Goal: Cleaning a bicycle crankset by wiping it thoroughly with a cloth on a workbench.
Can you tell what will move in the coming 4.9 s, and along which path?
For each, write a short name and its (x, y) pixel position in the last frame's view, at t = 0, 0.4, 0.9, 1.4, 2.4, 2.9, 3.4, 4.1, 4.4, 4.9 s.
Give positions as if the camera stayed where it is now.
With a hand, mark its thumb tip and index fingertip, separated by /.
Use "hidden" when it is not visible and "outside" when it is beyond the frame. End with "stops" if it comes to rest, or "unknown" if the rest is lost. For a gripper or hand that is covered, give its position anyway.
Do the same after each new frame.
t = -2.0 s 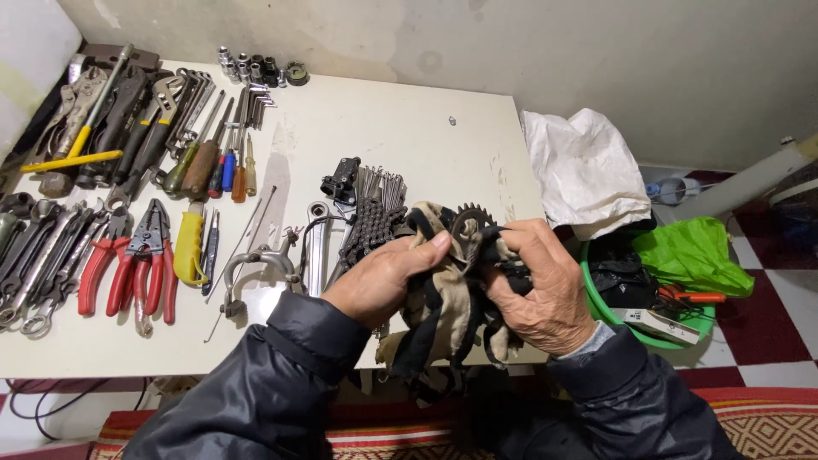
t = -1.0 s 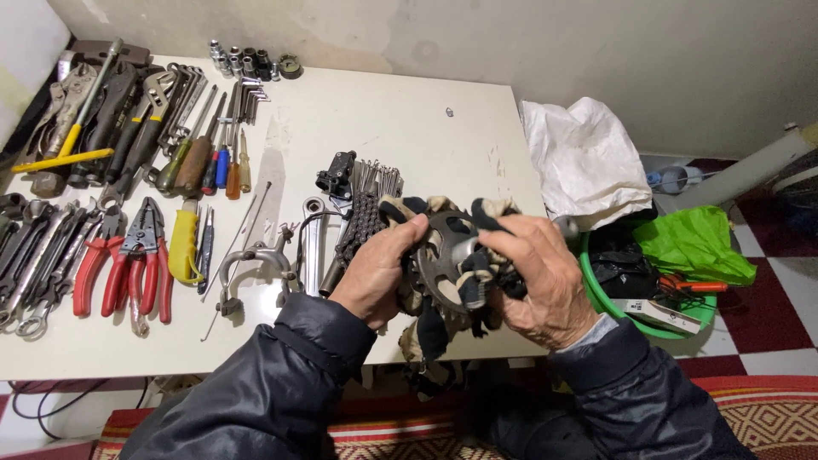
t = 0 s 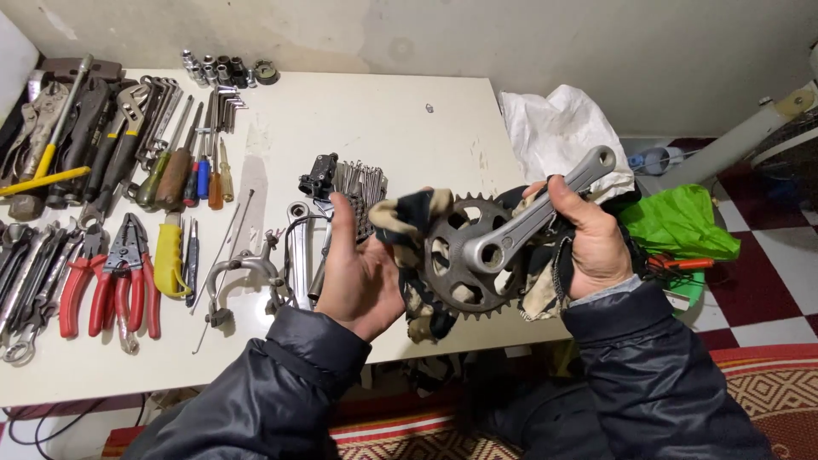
silver bicycle crankset with chainring: (498, 245) (493, 262) (461, 223) (464, 209) (474, 205) (500, 198) (446, 212) (442, 273) (446, 263) (458, 241)
black and beige striped cloth: (409, 249) (436, 295) (423, 266) (421, 253) (434, 247) (432, 244) (408, 265) (417, 282) (422, 290) (421, 296)
black and beige striped cloth: (547, 262) (542, 266) (553, 199) (536, 218) (490, 214) (512, 207) (484, 245) (454, 250) (452, 243) (522, 211)
left hand: (330, 186)/(432, 211) (447, 274)/(449, 272) (437, 259)/(430, 245) (442, 253)/(434, 235) (454, 284)/(446, 224) (450, 288)/(462, 222) (418, 263)/(409, 252) (426, 265)/(402, 271) (428, 272)/(429, 262) (417, 273)/(418, 258)
right hand: (553, 180)/(526, 193) (527, 191)/(510, 205) (609, 184)/(592, 160) (525, 207)/(548, 176) (471, 216)/(495, 175) (480, 212)/(513, 155) (475, 253)/(498, 195) (449, 266)/(450, 243) (441, 253)/(451, 234) (524, 218)/(528, 195)

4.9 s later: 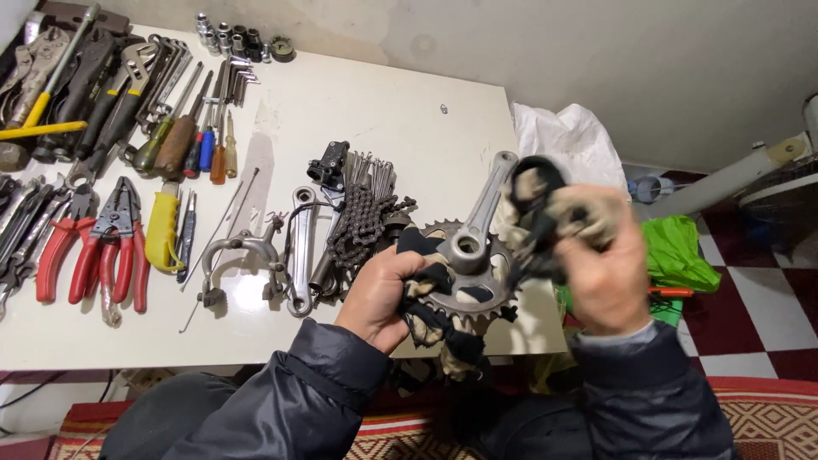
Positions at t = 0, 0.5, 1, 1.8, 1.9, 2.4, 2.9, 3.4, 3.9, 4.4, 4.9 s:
silver bicycle crankset with chainring: (473, 243) (477, 244) (501, 274) (504, 284) (499, 269) (511, 274) (506, 275) (508, 281) (509, 283) (451, 241) (451, 243)
black and beige striped cloth: (429, 294) (436, 282) (446, 295) (450, 296) (445, 286) (469, 292) (465, 288) (471, 293) (472, 294) (415, 275) (416, 277)
black and beige striped cloth: (543, 220) (515, 239) (567, 214) (568, 213) (556, 215) (576, 196) (563, 209) (569, 206) (569, 201) (535, 245) (541, 232)
left hand: (428, 270)/(431, 256) (457, 283)/(453, 258) (463, 299)/(462, 276) (470, 300)/(469, 277) (465, 293)/(468, 275) (483, 308)/(487, 259) (458, 314)/(487, 268) (464, 318)/(491, 271) (464, 317)/(492, 280) (431, 264)/(428, 259) (428, 265)/(422, 258)
right hand: (544, 228)/(552, 205) (491, 254)/(512, 205) (555, 207)/(555, 185) (562, 206)/(559, 186) (532, 223)/(545, 198) (583, 172)/(583, 163) (560, 194)/(580, 176) (565, 194)/(584, 168) (581, 169)/(580, 181) (545, 212)/(545, 214) (587, 199)/(582, 198)

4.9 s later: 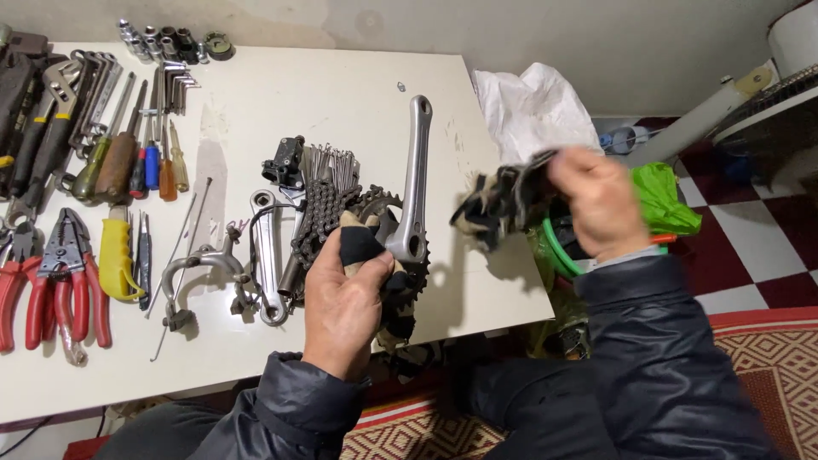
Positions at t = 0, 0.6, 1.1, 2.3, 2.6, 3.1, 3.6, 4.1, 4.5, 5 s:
silver bicycle crankset with chainring: (409, 227) (411, 233) (422, 236) (483, 271) (473, 278) (472, 281) (451, 235) (459, 229) (459, 262) (452, 259)
black and beige striped cloth: (377, 268) (378, 269) (384, 272) (451, 284) (417, 285) (433, 282) (401, 278) (399, 277) (426, 275) (430, 277)
black and beige striped cloth: (505, 202) (462, 246) (490, 203) (532, 164) (544, 148) (529, 161) (445, 259) (442, 264) (491, 182) (477, 189)
left hand: (388, 254)/(381, 247) (393, 254)/(387, 245) (399, 259)/(397, 236) (442, 314)/(463, 289) (440, 297)/(446, 270) (439, 298)/(452, 270) (420, 277)/(420, 260) (428, 277)/(426, 245) (434, 291)/(449, 258) (424, 309)/(447, 254)
right hand: (546, 161)/(540, 161) (491, 206)/(490, 201) (496, 191)/(496, 174) (543, 137)/(542, 151) (554, 132)/(559, 121) (527, 145)/(541, 157) (445, 254)/(446, 217) (439, 266)/(449, 262) (483, 173)/(515, 190) (480, 185)/(486, 165)

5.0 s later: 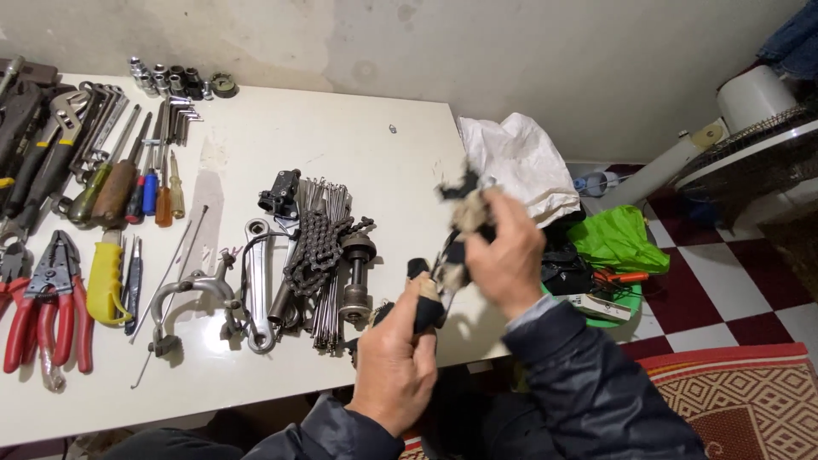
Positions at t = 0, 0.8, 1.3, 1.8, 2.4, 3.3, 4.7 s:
silver bicycle crankset with chainring: (442, 287) (450, 286) (447, 273) (443, 270) (441, 277) (437, 284) (428, 330)
black and beige striped cloth: (422, 304) (422, 309) (390, 304) (383, 300) (415, 299) (408, 363) (396, 388)
black and beige striped cloth: (465, 224) (486, 213) (485, 213) (471, 229) (471, 250) (558, 234) (473, 320)
left hand: (415, 335)/(438, 283) (418, 344)/(434, 281) (408, 350)/(433, 282) (413, 338)/(436, 284) (411, 326)/(423, 269) (405, 288)/(404, 264) (400, 311)/(403, 302)
right hand: (468, 220)/(473, 202) (482, 204)/(493, 219) (483, 220)/(493, 210) (464, 228)/(478, 213) (447, 255)/(447, 231) (528, 240)/(540, 212) (523, 322)/(439, 294)

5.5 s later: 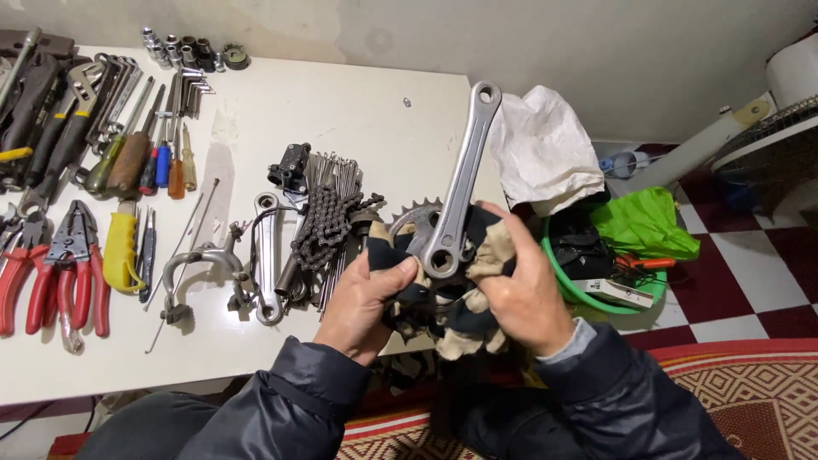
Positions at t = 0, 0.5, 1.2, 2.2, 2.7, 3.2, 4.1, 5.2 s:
black and beige striped cloth: (396, 275) (402, 296) (407, 296) (400, 286) (402, 287) (399, 284) (402, 280) (406, 287)
black and beige striped cloth: (478, 281) (483, 279) (487, 252) (468, 287) (464, 309) (485, 259) (473, 272) (469, 288)
left hand: (417, 255)/(408, 258) (425, 272)/(411, 278) (416, 260)/(407, 265) (414, 259)/(408, 271) (417, 265)/(416, 271) (411, 256)/(406, 265) (420, 253)/(412, 266) (418, 255)/(410, 267)
right hand: (479, 282)/(473, 211) (461, 233)/(460, 220) (473, 224)/(488, 217) (472, 264)/(470, 249) (476, 287)/(473, 274) (498, 246)/(491, 207) (471, 245)/(476, 240) (471, 273)/(469, 266)

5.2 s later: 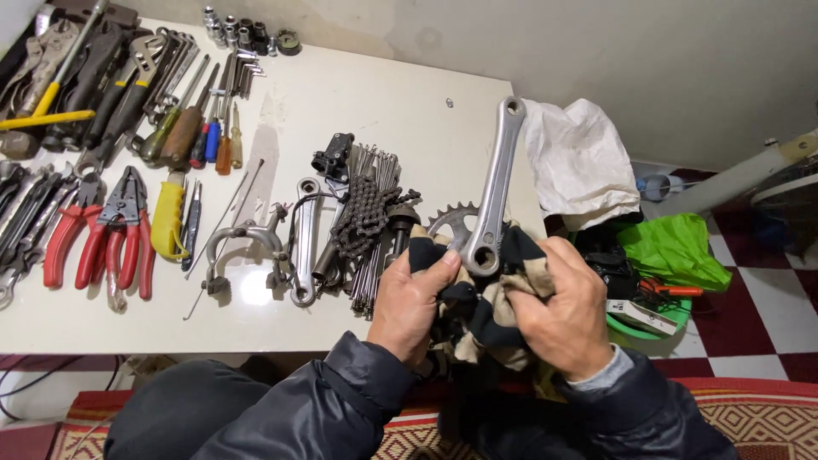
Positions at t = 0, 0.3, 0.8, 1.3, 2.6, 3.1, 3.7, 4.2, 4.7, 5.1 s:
silver bicycle crankset with chainring: (483, 243) (486, 243) (480, 244) (478, 244) (483, 245) (499, 252) (493, 247) (508, 252) (551, 264) (518, 284)
black and beige striped cloth: (441, 284) (447, 288) (443, 289) (444, 290) (445, 291) (453, 297) (451, 295) (459, 299) (451, 280) (466, 289)
black and beige striped cloth: (509, 291) (529, 289) (528, 290) (531, 290) (520, 296) (541, 278) (547, 272) (560, 280) (618, 277) (583, 282)
left hand: (456, 253)/(446, 265) (459, 253)/(451, 264) (456, 252)/(446, 265) (454, 254)/(448, 268) (458, 258)/(452, 267) (473, 262)/(465, 272) (468, 256)/(458, 267) (479, 264)/(470, 272) (443, 233)/(466, 257) (474, 271)/(483, 275)
right hand: (511, 276)/(511, 270) (525, 277)/(527, 271) (518, 266)/(526, 267) (520, 264)/(530, 263) (523, 292)/(520, 280) (550, 259)/(543, 251) (541, 242)/(548, 244) (543, 258)/(560, 235) (611, 261)/(615, 216) (560, 267)/(566, 229)

